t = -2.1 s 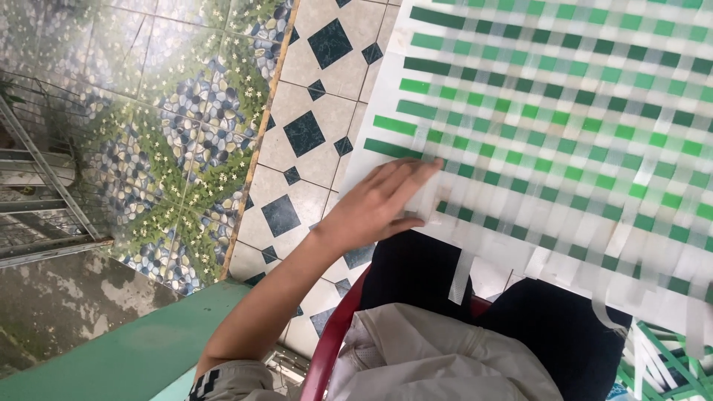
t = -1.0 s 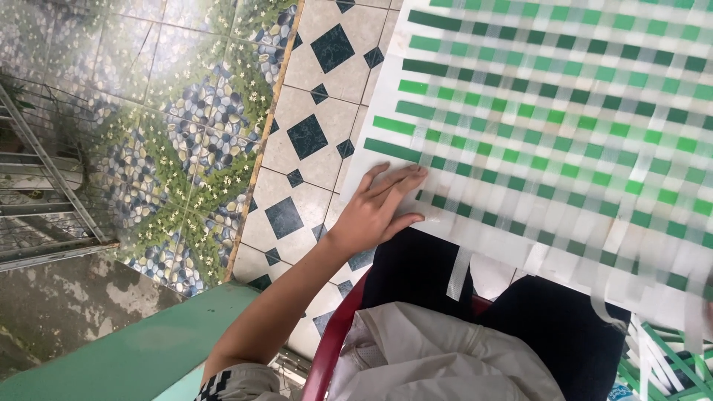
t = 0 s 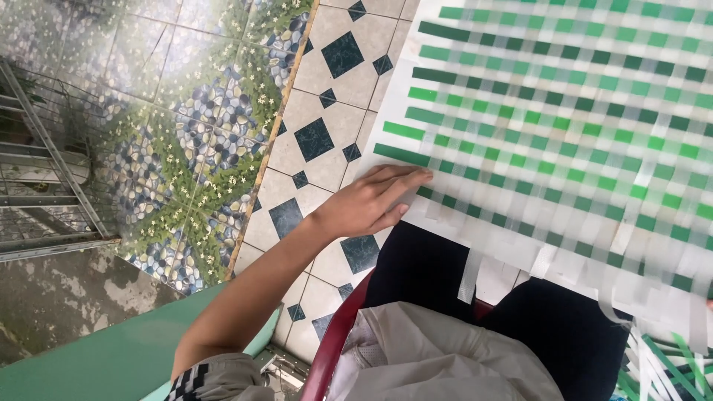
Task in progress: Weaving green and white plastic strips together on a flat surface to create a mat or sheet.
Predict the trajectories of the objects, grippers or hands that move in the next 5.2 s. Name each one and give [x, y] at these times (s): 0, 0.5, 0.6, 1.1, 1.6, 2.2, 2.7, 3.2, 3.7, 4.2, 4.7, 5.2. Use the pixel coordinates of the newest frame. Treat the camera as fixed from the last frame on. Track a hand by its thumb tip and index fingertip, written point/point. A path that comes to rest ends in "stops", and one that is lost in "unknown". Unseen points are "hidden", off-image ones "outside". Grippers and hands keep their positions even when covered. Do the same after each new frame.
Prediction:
dark green plastic strip: [586, 250] [582, 247] [584, 249] [574, 248] [586, 255] [584, 256] [588, 259] [589, 259] [587, 269] [585, 271] [587, 272] [590, 267]
left hand: [406, 206]/[432, 171] [413, 219]/[436, 178] [413, 223]/[436, 178] [419, 234]/[432, 184] [465, 219]/[456, 176] [621, 241]/[651, 269] [641, 260]/[630, 267] [637, 257]/[642, 268] [630, 257]/[634, 265] [627, 260]/[654, 265] [627, 258]/[664, 261] [658, 226]/outside

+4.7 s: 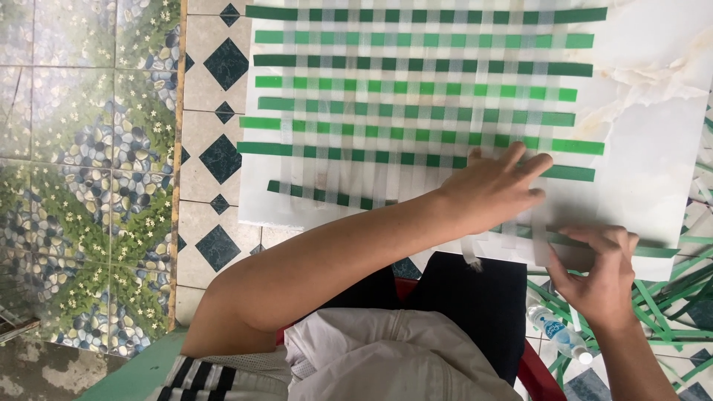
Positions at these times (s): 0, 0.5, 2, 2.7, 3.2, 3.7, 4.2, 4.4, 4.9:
left hand: [495, 199]/[521, 193] [491, 163]/[537, 160] [410, 197]/[427, 153] [408, 198]/[424, 155] [402, 180]/[422, 156] [384, 173]/[423, 155] stops
right hand: [549, 245]/[576, 231] [552, 243]/[581, 213] [543, 245]/[568, 222] [543, 243]/[569, 222] [545, 234]/[578, 212] [545, 234]/[585, 210] stops

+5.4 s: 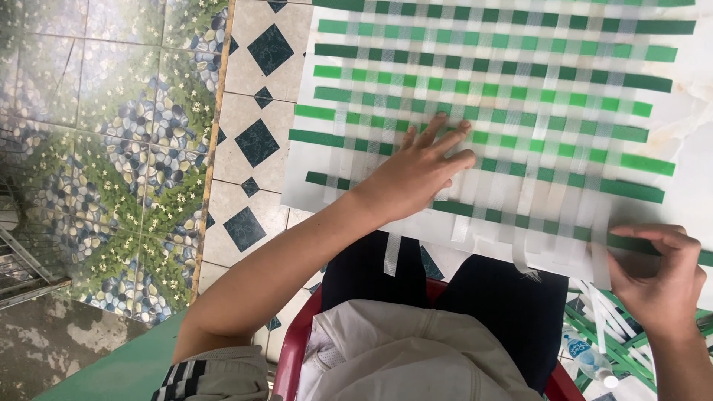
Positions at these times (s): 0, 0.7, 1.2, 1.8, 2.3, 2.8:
dark green plastic strip: [508, 218] [511, 219] [513, 215] [514, 218] [511, 227] [509, 234]
left hand: [436, 174]/[460, 168] [429, 175]/[441, 188] [436, 176]/[463, 170] [447, 181]/[463, 161] [450, 197]/[464, 155] [441, 174]/[456, 162]
right hand: [594, 249]/[641, 230] [590, 250]/[649, 230] [592, 244]/[652, 225] [589, 250]/[643, 231] [588, 258]/[633, 236] [589, 266]/[633, 242]

